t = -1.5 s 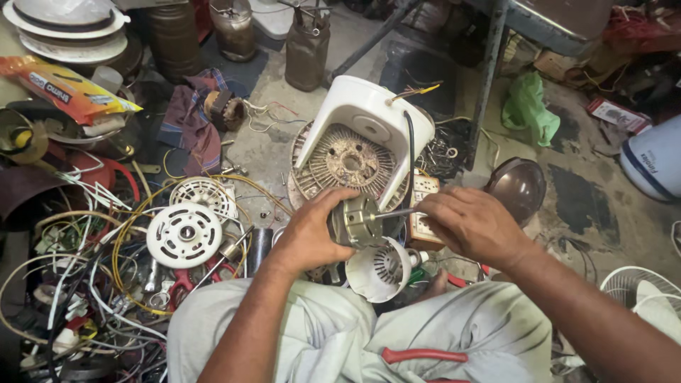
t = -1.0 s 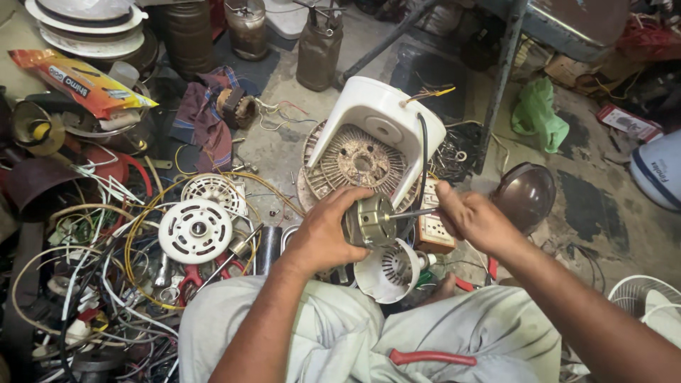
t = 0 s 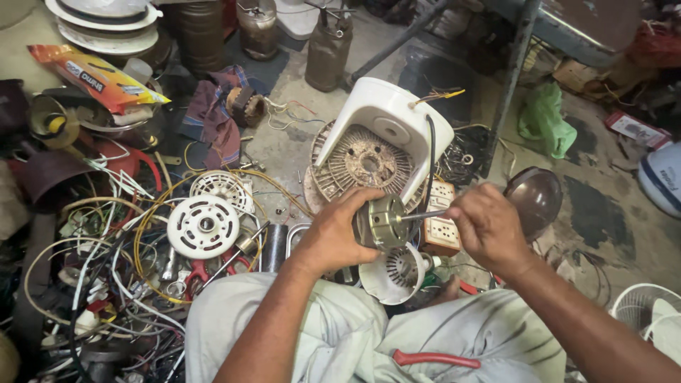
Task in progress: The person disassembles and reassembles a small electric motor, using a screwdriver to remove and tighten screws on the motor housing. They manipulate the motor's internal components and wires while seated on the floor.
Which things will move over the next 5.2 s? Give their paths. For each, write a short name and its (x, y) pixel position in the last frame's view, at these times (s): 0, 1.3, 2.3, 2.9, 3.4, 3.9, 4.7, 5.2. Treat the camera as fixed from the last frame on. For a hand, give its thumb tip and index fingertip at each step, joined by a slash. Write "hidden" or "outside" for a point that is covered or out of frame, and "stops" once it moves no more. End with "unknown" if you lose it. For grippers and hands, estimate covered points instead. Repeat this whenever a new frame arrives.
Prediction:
small metal electric fan motor: (382, 223) (380, 221) (380, 219) (368, 194) (393, 213) (388, 197) (395, 200) (400, 203)
green and yellow screwdriver: hidden hidden hidden hidden hidden (453, 291) (453, 291) (439, 292)
left hand: (377, 250)/(382, 195) (374, 249)/(377, 192) (375, 246)/(373, 188) (376, 220)/(354, 166) (384, 186)/(378, 198) (384, 176)/(373, 166) (392, 184)/(373, 178) (401, 192)/(376, 182)
right hand: (446, 209)/(452, 210) (448, 220)/(448, 206) (440, 194)/(447, 192) (471, 184)/(467, 211) (480, 349)/(484, 345) outside (509, 287)/(500, 285) (446, 294)/(428, 280)

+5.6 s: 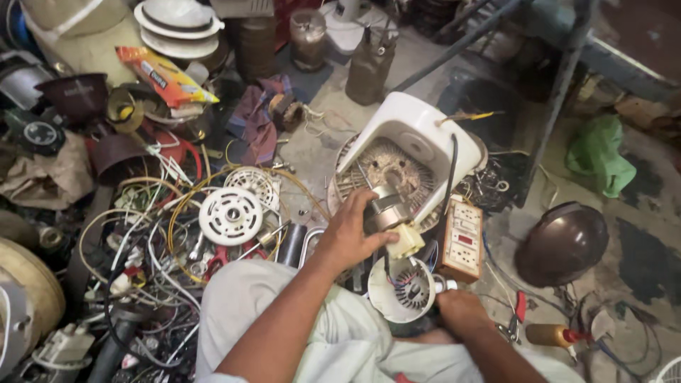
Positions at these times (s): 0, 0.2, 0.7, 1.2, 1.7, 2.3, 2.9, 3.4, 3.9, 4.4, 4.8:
small metal electric fan motor: (390, 213) (391, 213) (397, 209) (398, 209) (395, 206) (393, 204) (391, 212) (395, 240) (393, 236) (389, 236) (386, 235)
green and yellow screwdriver: (431, 319) (426, 319) (440, 255) (431, 249) (427, 241) (414, 225) (427, 266) (423, 250) (422, 244) (416, 241) (414, 240)
left hand: (396, 238)/(372, 191) (399, 233)/(373, 188) (409, 228)/(382, 182) (406, 228)/(385, 184) (402, 227)/(384, 183) (405, 223)/(386, 182) (391, 225)/(376, 194) (397, 182)/(392, 184) (391, 183)/(398, 182) (395, 183)/(402, 182) (385, 186)/(392, 182)
right hand: (441, 315)/(440, 305) (454, 315)/(446, 299) (455, 288)/(458, 264) (440, 278)/(447, 252) (442, 277)/(428, 241) (432, 263)/(423, 231) (425, 277)/(434, 261) (390, 264)/(424, 241) (387, 261)/(421, 238) (383, 260)/(418, 239) (380, 258)/(417, 236)

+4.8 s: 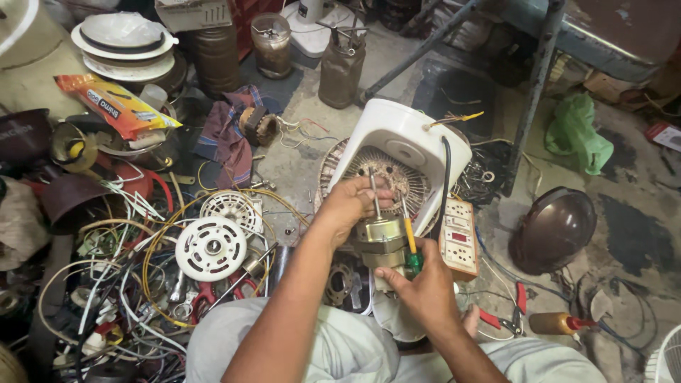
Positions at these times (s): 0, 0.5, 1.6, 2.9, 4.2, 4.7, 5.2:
small metal electric fan motor: (381, 243) (380, 242) (370, 226) (376, 237) (380, 233) (380, 230) (368, 236)
green and yellow screwdriver: (413, 251) (411, 250) (398, 246) (428, 264) (435, 254) (416, 241) (409, 250)
left hand: (374, 190)/(381, 184) (378, 192)/(384, 187) (348, 180)/(340, 179) (368, 206)/(376, 204) (364, 204)/(374, 204) (348, 189)/(334, 166) (329, 172)/(334, 167)
right hand: (377, 270)/(413, 241) (377, 269)/(410, 244) (377, 260)/(397, 224) (429, 276)/(423, 251) (431, 267)/(419, 250) (393, 256)/(413, 221) (385, 264)/(400, 225)

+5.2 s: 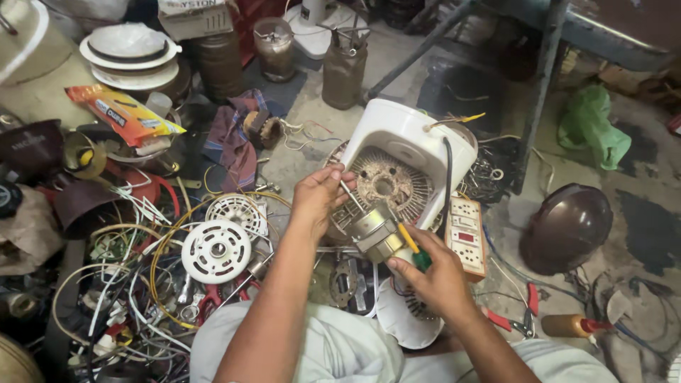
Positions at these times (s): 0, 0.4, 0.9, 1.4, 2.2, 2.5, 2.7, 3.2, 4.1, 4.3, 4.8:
small metal electric fan motor: (376, 235) (380, 229) (381, 230) (383, 228) (377, 222) (372, 226) (372, 219) stops
green and yellow screwdriver: (415, 249) (416, 245) (419, 243) (421, 243) (392, 234) (389, 233) (388, 225) (394, 233) (399, 228) stops
left hand: (337, 172)/(342, 167) (343, 166)/(335, 172) (343, 170)/(353, 164) (354, 173)/(353, 167) (359, 172)/(365, 175) (345, 169)/(353, 176) (352, 169)/(361, 178) (347, 166)/(356, 169) (345, 170)/(352, 163) (348, 164)/(348, 165) (341, 164)/(349, 162)
right hand: (391, 263)/(406, 224) (392, 260)/(407, 224) (395, 259)/(411, 222) (397, 258)/(412, 221) (364, 257)/(403, 197) (360, 257)/(392, 193) (357, 255)/(393, 195) (361, 258)/(394, 197) (365, 255)/(395, 194) stops

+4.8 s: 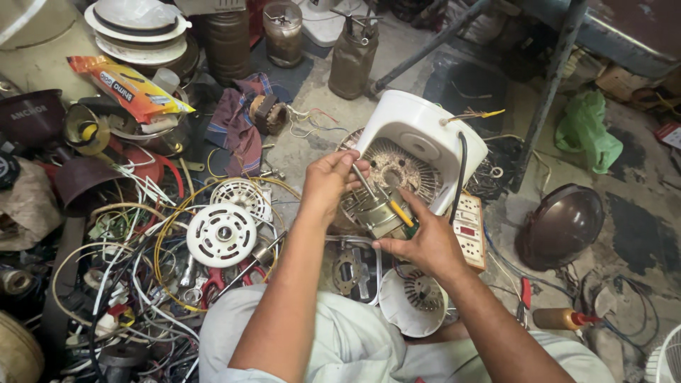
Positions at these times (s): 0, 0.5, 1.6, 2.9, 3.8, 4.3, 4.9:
green and yellow screwdriver: (408, 221) (406, 221) (403, 221) (484, 303) (435, 281) (442, 284) (448, 286)
left hand: (349, 156)/(356, 154) (352, 158)/(351, 154) (351, 159)/(352, 158) (342, 162)/(354, 173) (350, 162)/(356, 173) (347, 167)/(355, 172) (354, 171)/(344, 177)
right hand: (375, 249)/(403, 191) (374, 249)/(401, 189) (371, 250)/(398, 191) (488, 327)/(493, 301) (451, 297)/(438, 285) (444, 300)/(446, 277) (449, 300)/(453, 279)

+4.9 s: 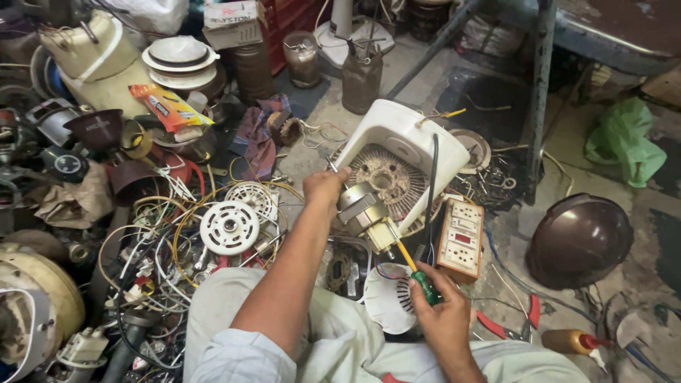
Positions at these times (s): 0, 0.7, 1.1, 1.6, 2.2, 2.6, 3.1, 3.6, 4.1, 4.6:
green and yellow screwdriver: (414, 269) (412, 266) (410, 264) (415, 265) (412, 265) (414, 273) (391, 277) (378, 283) stops
right hand: (413, 282)/(419, 263) (413, 279)/(423, 260) (410, 277)/(420, 265) (417, 272)/(422, 266) (417, 271)/(417, 281) (422, 284)/(417, 280) (394, 287)/(399, 274) (376, 295)/(388, 284) (380, 295)/(389, 283) (381, 295)/(389, 283)

